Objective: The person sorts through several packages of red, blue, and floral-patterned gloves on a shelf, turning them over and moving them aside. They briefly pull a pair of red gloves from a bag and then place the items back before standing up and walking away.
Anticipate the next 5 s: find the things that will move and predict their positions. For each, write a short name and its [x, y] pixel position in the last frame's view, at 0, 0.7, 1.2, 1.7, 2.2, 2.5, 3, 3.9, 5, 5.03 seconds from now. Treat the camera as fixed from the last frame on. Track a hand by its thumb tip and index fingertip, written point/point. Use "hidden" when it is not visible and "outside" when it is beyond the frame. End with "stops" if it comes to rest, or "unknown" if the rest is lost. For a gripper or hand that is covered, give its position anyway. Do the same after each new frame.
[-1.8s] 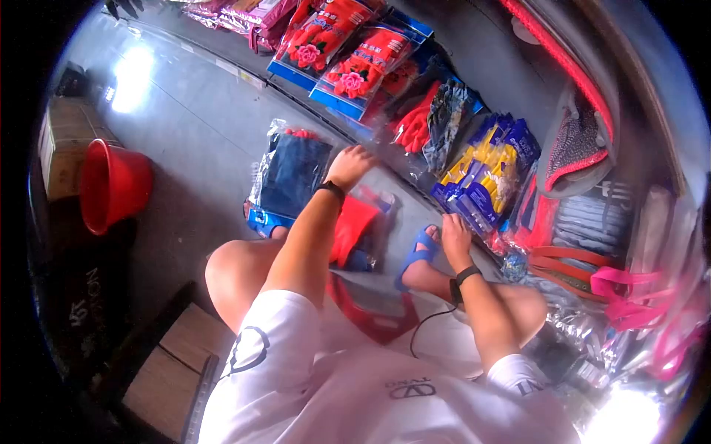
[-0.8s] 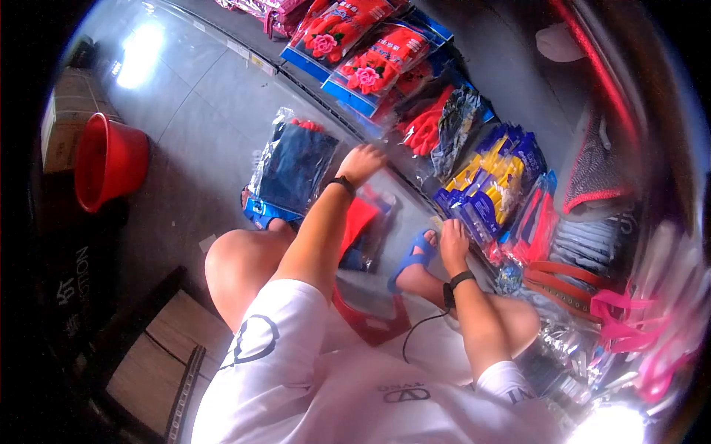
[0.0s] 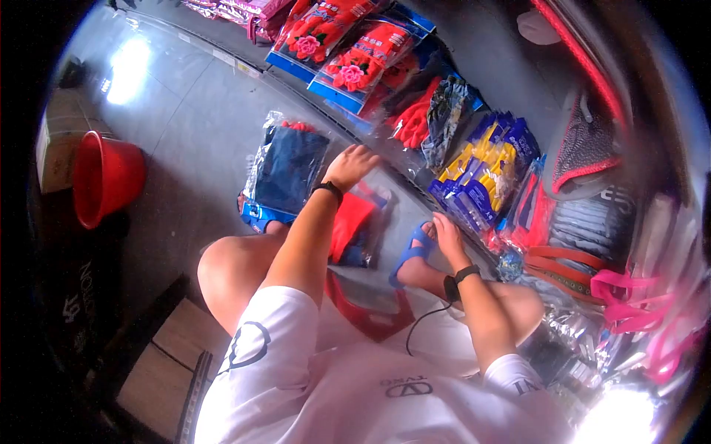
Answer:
clear plastic shelf guard strip: [398, 183] [399, 181] [411, 178] [411, 178] [413, 178] [414, 179] [416, 181] [413, 175] [405, 177] [404, 176]
left hand: [368, 165]/[376, 156] [371, 165]/[376, 156] [379, 161]/[381, 156] [376, 165]/[382, 157] [381, 164]/[379, 161] [380, 164]/[384, 157] [380, 166]/[384, 162] [372, 149]/[372, 147] [363, 156]/[367, 151] [363, 157]/[366, 152]
right hand: [436, 221]/[437, 215] [437, 221]/[442, 215] [447, 220]/[448, 221] [442, 221]/[447, 218] [442, 221]/[446, 219] [444, 221]/[449, 218] [448, 223]/[452, 221] [442, 228]/[451, 219] [439, 229]/[444, 224] [437, 231]/[442, 226]

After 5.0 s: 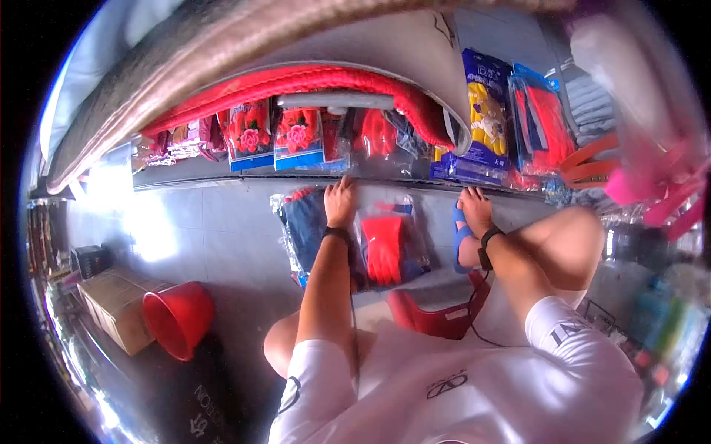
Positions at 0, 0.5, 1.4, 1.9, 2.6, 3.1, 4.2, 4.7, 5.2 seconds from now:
clear plastic shelf guard strip: [400, 180] [402, 175] [394, 181] [382, 158] [345, 184] [340, 190] [341, 183] [339, 189] [341, 191]
left hand: [354, 190]/[355, 183] [355, 183]/[350, 180] [399, 179]/[388, 174] [400, 156]/[396, 169] [380, 184]/[383, 188] [336, 184]/[334, 184] [345, 172]/[348, 180] [339, 179]/[342, 187] [337, 190]/[341, 194]
right hand: [464, 206]/[465, 198] [467, 198]/[471, 190] [459, 194]/[465, 188] [362, 179]/[369, 171] [308, 186]/[300, 181] [304, 182]/[298, 180] [308, 185]/[309, 179] stops

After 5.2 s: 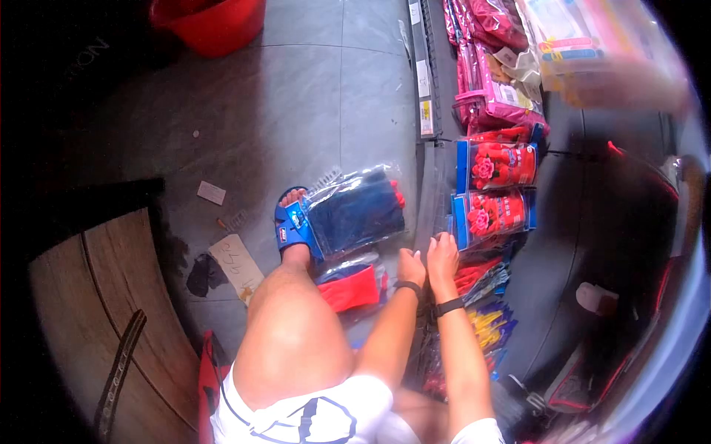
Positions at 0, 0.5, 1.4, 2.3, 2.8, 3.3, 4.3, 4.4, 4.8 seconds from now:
clear plastic shelf guard strip: [427, 264] [408, 271] [404, 285] [421, 297] [456, 337] [487, 330] [432, 337] [446, 329] [424, 344]
left hand: [419, 252]/[411, 252] [397, 250]/[395, 250] [415, 240]/[411, 237] [481, 276]/[472, 269] [469, 328]/[478, 307] [521, 321]/[530, 297] [501, 307]/[513, 279] [501, 306]/[512, 278] [459, 339]/[466, 317]
right hand: [434, 239]/[439, 237] [408, 303]/[410, 299] [401, 329]/[399, 331] [377, 324]/[373, 325] [437, 343]/[430, 341] unknown

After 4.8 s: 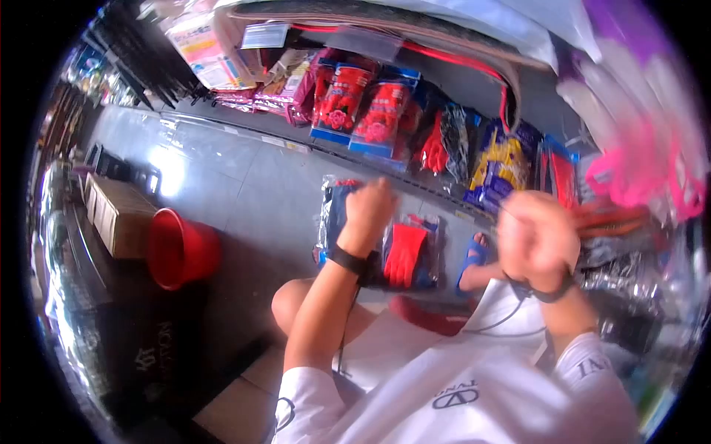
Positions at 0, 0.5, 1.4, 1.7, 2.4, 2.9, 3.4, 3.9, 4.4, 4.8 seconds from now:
bundle of red glove packs with rose print: [384, 114] [384, 114] [410, 131] [415, 141] [409, 139] [426, 148] [425, 153] [423, 149] [418, 150] [417, 156]
clear plastic shelf guard strip: [383, 228] [393, 214] [391, 203] [385, 207] [387, 219] [393, 226] [394, 235] [399, 240] [412, 271] [409, 276]
left hand: [398, 199]/[381, 189] [400, 197]/[391, 187] [400, 193]/[390, 181] [394, 196]/[385, 185] [405, 201]/[394, 189] [409, 210]/[400, 200] [414, 219]/[412, 208] [424, 228]/[420, 216] [437, 281]/[437, 263] [440, 291]/[441, 285]
right hand: [501, 220]/[504, 209] [389, 140]/[393, 143] [436, 133]/[441, 137] [433, 161]/[437, 166] [412, 149]/[411, 148] [431, 155]/[429, 153] [429, 156]/[431, 153] [426, 146]/[423, 148] [422, 157]/[422, 149] [420, 153]/[417, 145]

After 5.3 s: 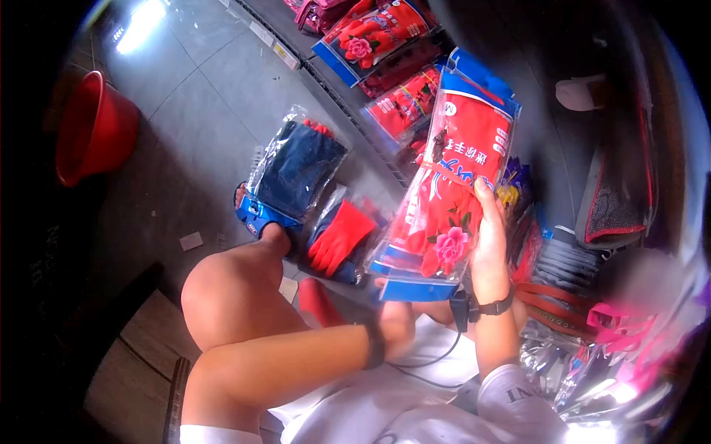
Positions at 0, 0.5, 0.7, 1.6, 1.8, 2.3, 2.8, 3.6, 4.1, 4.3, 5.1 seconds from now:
bundle of red glove packs with rose print: [455, 178] [464, 177] [471, 179] [464, 167] [462, 169] [462, 186] [462, 217] [470, 258] [456, 267] [464, 263] [489, 254]
clear plastic shelf guard strip: [358, 295] [357, 296] [358, 295] [363, 318] [362, 313] [357, 308] [353, 306] hidden hidden hidden [355, 306]
left hand: [420, 279]/[437, 276] [406, 322]/[406, 307] [384, 327]/[388, 311] [397, 347]/[400, 325] [392, 342]/[396, 323] [380, 338]/[378, 324] [394, 335]/[394, 321] [389, 336]/[390, 322] [393, 337]/[394, 323] stops
right hand: [481, 181]/[467, 166] [487, 192]/[486, 170] [484, 196]/[492, 172] [484, 182]/[488, 160] [484, 184]/[487, 163] [492, 192]/[480, 165] [508, 215]/[488, 180] [545, 339]/[519, 236] [547, 348]/[526, 241] [542, 337]/[519, 232] [543, 323]/[513, 228]

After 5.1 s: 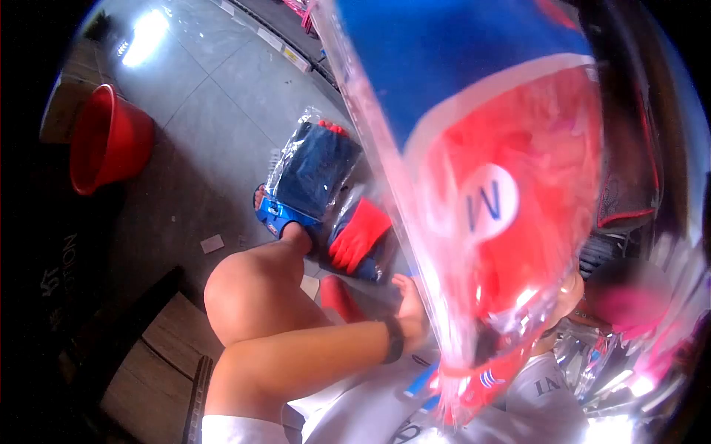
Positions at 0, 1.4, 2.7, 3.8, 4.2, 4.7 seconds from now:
bundle of red glove packs with rose print: [494, 216] [468, 231] [464, 184] [466, 222] [465, 219] [466, 193]
left hand: [412, 325]/[415, 310] [406, 329]/[410, 313] [394, 320]/[400, 302] [396, 320]/[392, 299] [389, 322]/[399, 296] [406, 326]/[406, 304]
right hand: [557, 282]/[520, 194] [568, 334]/[549, 200] [497, 179]/[483, 160] [500, 215]/[484, 204] [501, 214]/[488, 204] [492, 182]/[481, 176]

